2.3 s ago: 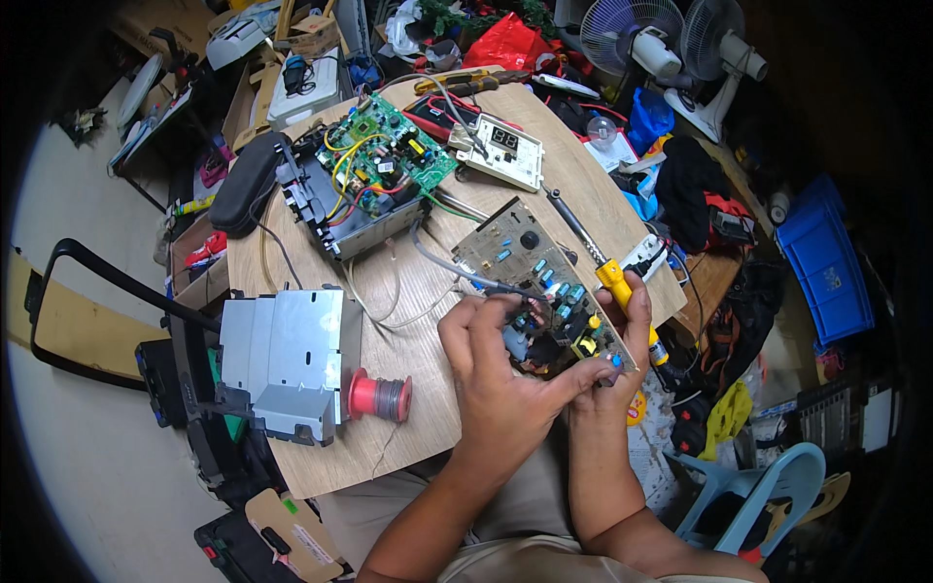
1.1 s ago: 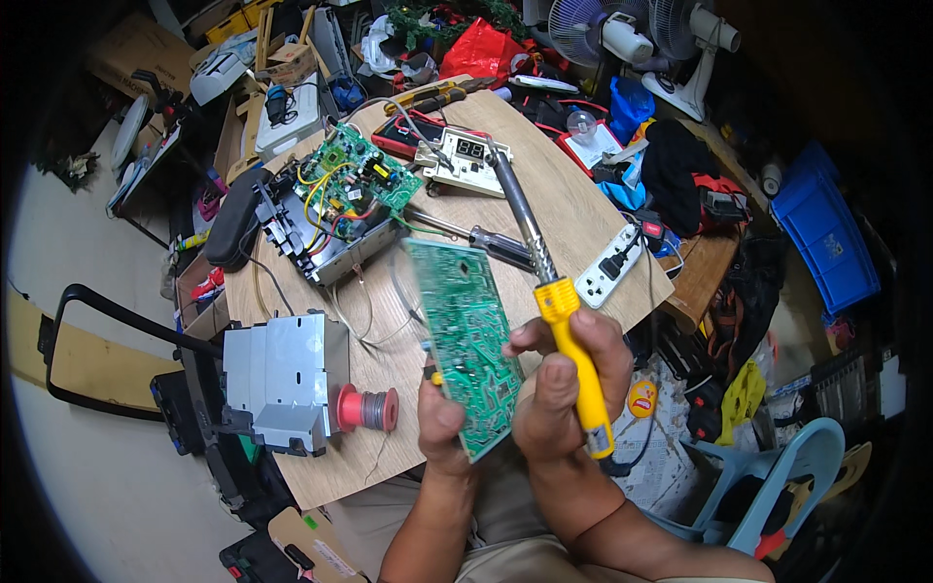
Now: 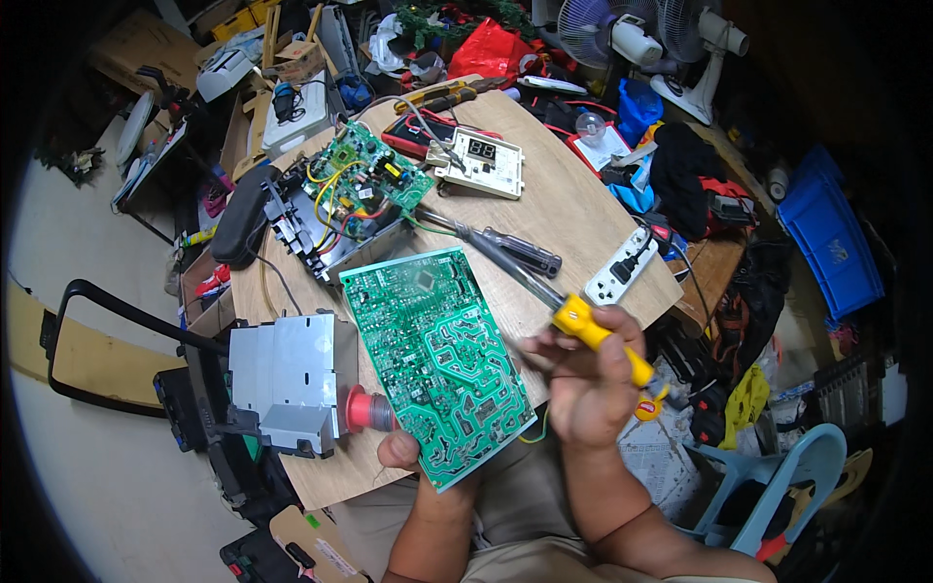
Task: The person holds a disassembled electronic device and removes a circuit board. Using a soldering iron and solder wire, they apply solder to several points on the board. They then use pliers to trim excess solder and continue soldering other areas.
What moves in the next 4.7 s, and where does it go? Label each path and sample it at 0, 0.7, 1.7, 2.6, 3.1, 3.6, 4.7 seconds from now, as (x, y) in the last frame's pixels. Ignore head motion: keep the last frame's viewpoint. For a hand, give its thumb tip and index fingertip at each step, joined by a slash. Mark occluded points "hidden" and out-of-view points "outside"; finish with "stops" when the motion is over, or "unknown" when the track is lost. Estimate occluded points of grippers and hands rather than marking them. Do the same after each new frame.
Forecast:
loose circuit board with green underside and beige component side: (437, 364) (431, 340) (431, 346) (430, 357) (433, 361) (431, 361) (422, 360)
yellow-handled soldering iron: (573, 315) (605, 310) (602, 324) (607, 334) (609, 337) (609, 341) (594, 361)
left hand: (382, 441)/(436, 318) (361, 397)/(424, 298) (360, 419)/(419, 318) (360, 442)/(399, 327) (423, 466)/(426, 337) (435, 465)/(426, 352) (428, 457)/(414, 348)
right hand: (612, 344)/(595, 308) (642, 305)/(621, 295) (642, 316)/(620, 307) (650, 322)/(626, 313) (650, 331)/(629, 319) (649, 338)/(626, 325) (633, 368)/(614, 349)

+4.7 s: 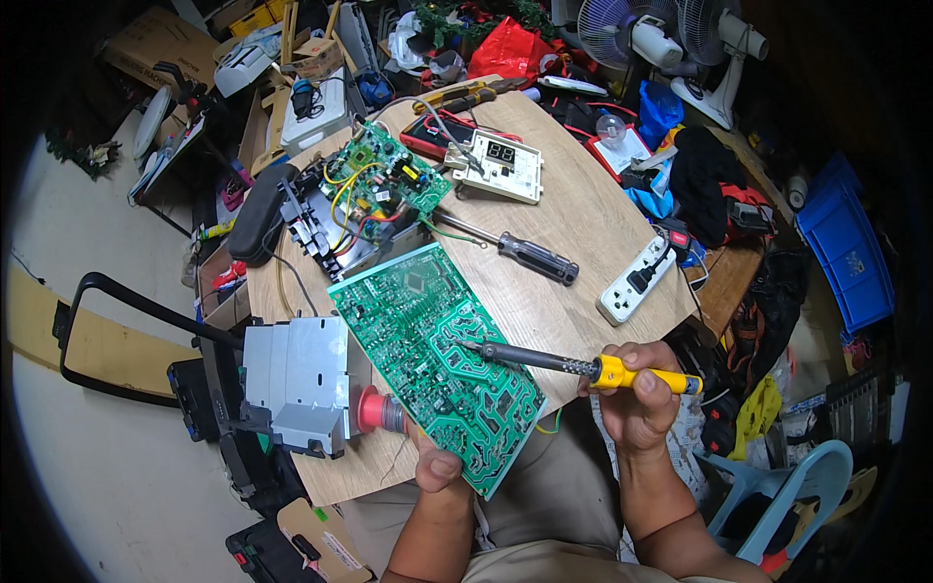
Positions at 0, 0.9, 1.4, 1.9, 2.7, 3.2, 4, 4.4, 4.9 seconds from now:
loose circuit board with green underside and beige component side: (436, 364) (432, 357) (459, 315) (516, 328) (521, 344) (529, 347) (522, 324) stops
yellow-handled soldering iron: (606, 372) (619, 370) (614, 322) (618, 286) (606, 290) (593, 307) (610, 283) (611, 275) (600, 278)
left hand: (437, 461)/(429, 352) (458, 446)/(398, 343) (536, 367)/(393, 313) (544, 378)/(427, 319) (537, 424)/(515, 384) (521, 436)/(506, 398) (462, 482)/(454, 471) (442, 456)/(437, 451) (330, 484)/(302, 477)
right hand: (645, 380)/(627, 361) (656, 385)/(641, 358) (648, 350)/(635, 318) (644, 333)/(639, 295) (634, 343)/(624, 296) (618, 362)/(612, 312) (646, 319)/(631, 280) (649, 309)/(632, 277) (625, 310)/(616, 274)

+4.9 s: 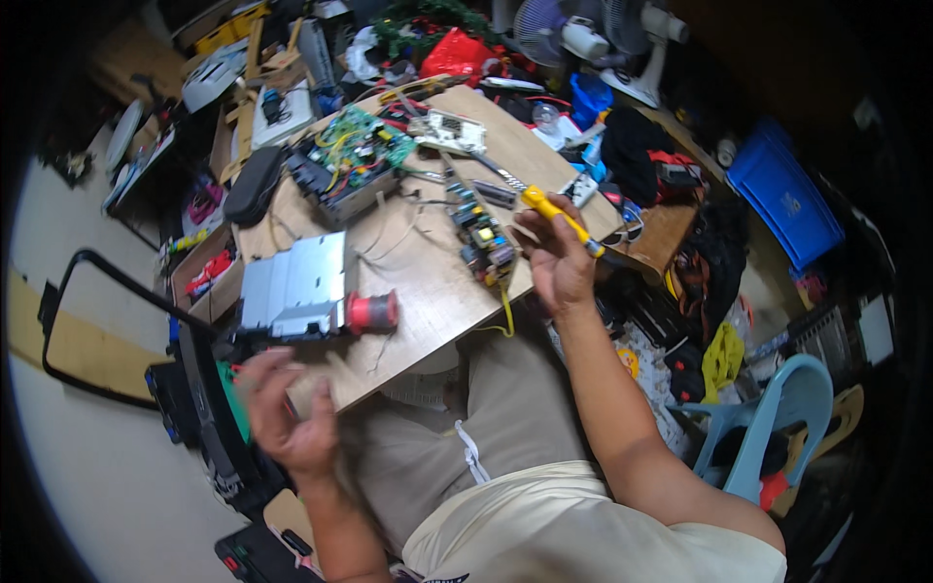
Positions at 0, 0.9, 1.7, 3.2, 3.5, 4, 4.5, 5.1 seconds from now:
loose circuit board with green underside and beige component side: (478, 226) (473, 229) (473, 229) (481, 227) (484, 223) (488, 211) stops
yellow-handled soldering iron: (535, 198) (521, 228) (536, 222) (543, 188) (546, 185) (551, 177) stops
green-handled long-nose pliers: hidden hidden hidden (470, 428) (494, 466) (456, 258) (446, 253) (453, 249)
dark plastic device housing with wired green board: (347, 163) (333, 169) (341, 181) stops
left hand: (323, 382)/(298, 366) (295, 195)/(262, 170) (386, 170)/(369, 163) (485, 452)/(479, 401) (506, 488)/(507, 461) (469, 304)/(444, 280) (454, 305)/(439, 277) (461, 293)/(442, 275)
right hand: (558, 219)/(548, 197) (541, 261)/(532, 233) (555, 266)/(556, 230) (543, 222)/(565, 194) (550, 217)/(570, 188) (548, 209)/(572, 181) stops

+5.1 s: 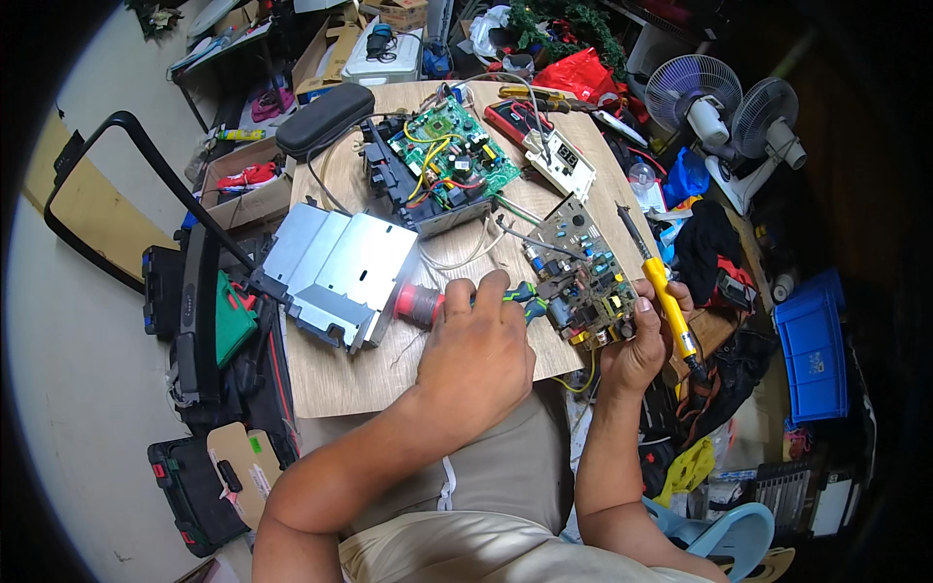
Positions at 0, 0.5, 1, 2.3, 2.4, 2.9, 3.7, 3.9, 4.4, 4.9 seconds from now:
loose circuit board with green underside and beige component side: (580, 274) (579, 274) (576, 274) (569, 280) (565, 283) (548, 291) (478, 341) (478, 341) (487, 338) (489, 336)
yellow-handled soldering iron: (653, 270) (651, 268) (650, 269) (642, 276) (639, 276) (625, 288) (629, 352) (617, 360) stops
green-handled long-nose pliers: (528, 299) (528, 297) (524, 299) (516, 320) (512, 324) (491, 341) (444, 368) (445, 367) (449, 364) (451, 362)
left hand: (516, 348)/(505, 320) (513, 348)/(510, 314) (511, 348)/(506, 315) (506, 374)/(509, 334) (502, 376)/(503, 339) (487, 384)/(483, 351) (452, 401)/(444, 369) stops
right hand: (640, 302)/(670, 283) (637, 302)/(669, 283) (637, 301)/(669, 282) (627, 316)/(662, 293) (624, 318)/(660, 295) (602, 341)/(640, 311) (668, 371)/(648, 349) (649, 373)/(634, 357) (641, 374)/(628, 360) (641, 380)/(629, 366)

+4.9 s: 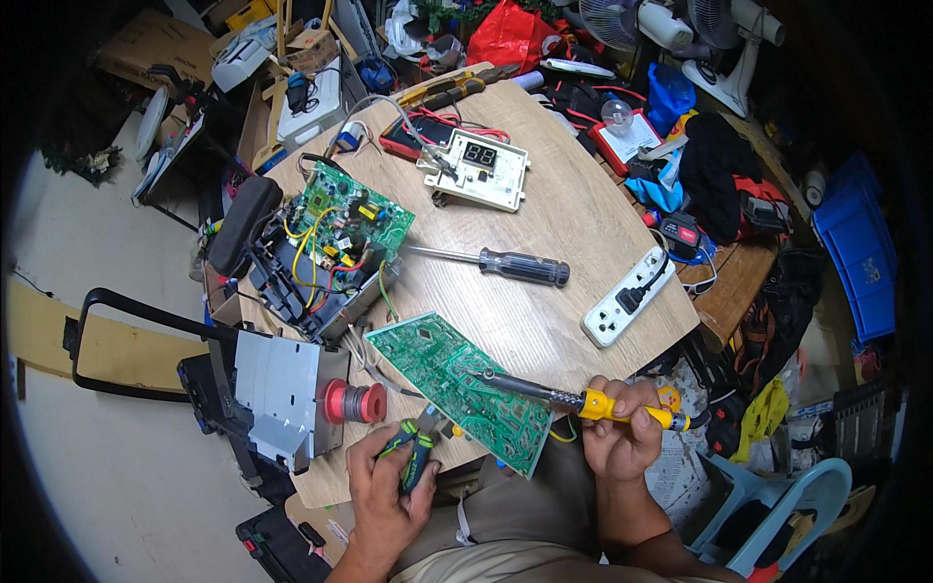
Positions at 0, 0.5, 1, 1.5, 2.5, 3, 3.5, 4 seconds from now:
loose circuit board with green underside and beige component side: (461, 391) (459, 377) (460, 377) (461, 376) (454, 372) stops
yellow-handled soldering iron: (595, 405) (585, 389) stops
green-handled long-nose pliers: (417, 437) (414, 424) stops
right hand: (634, 418)/(617, 402) (619, 400)/(603, 383) (614, 399)/(600, 384) (615, 400)/(599, 385) (620, 397)/(600, 386) (619, 400)/(598, 389) (619, 396)/(597, 386) (613, 412)/(599, 397)

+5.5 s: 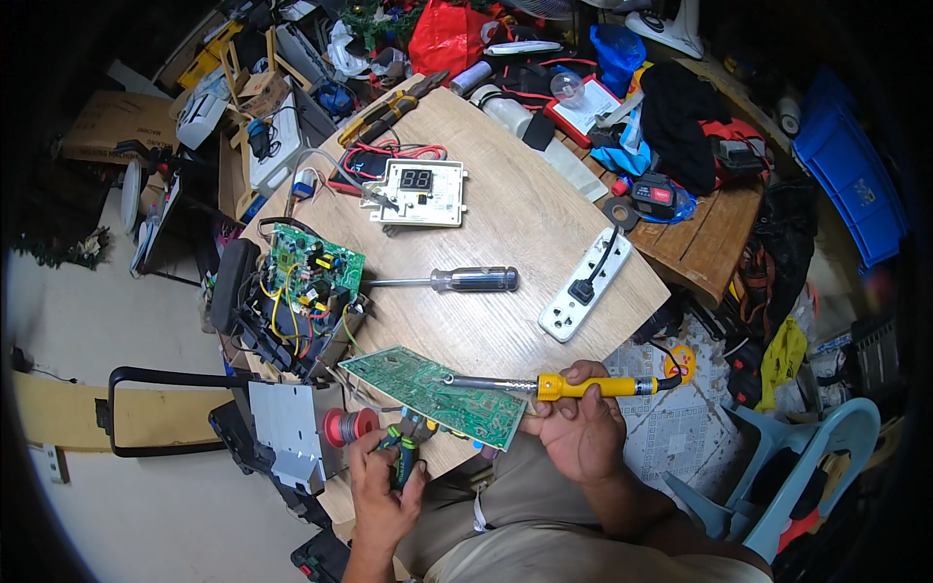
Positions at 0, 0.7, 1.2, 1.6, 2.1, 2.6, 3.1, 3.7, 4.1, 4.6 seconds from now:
loose circuit board with green underside and beige component side: (434, 396) (434, 398) (434, 398) (434, 398) (433, 402) (432, 405) (456, 390) (431, 369) (434, 371) (459, 360)
yellow-handled soldering iron: (550, 386) (549, 388) (550, 386) (551, 386) (548, 388) (546, 388) (556, 341) (472, 247) (472, 249) (473, 259)
green-handled long-nose pliers: (401, 440) (401, 440) (399, 441) (399, 441) (398, 444) (395, 447) (398, 435) (389, 410) (393, 412) (404, 409)
left hand: (419, 467)/(396, 451) (417, 471)/(394, 454) (417, 472)/(393, 454) (416, 472)/(392, 456) (414, 473)/(393, 457) (411, 478)/(389, 459) (409, 475)/(388, 451) (387, 450)/(377, 417) (393, 450)/(377, 420) (405, 445)/(391, 421)
right hand: (598, 391)/(572, 379) (596, 391)/(572, 379) (599, 385)/(571, 376) (601, 387)/(573, 377) (592, 387)/(571, 377) (589, 387)/(570, 378) (596, 366)/(577, 337) (478, 273)/(487, 237) (479, 277)/(487, 239) (476, 276)/(485, 248)

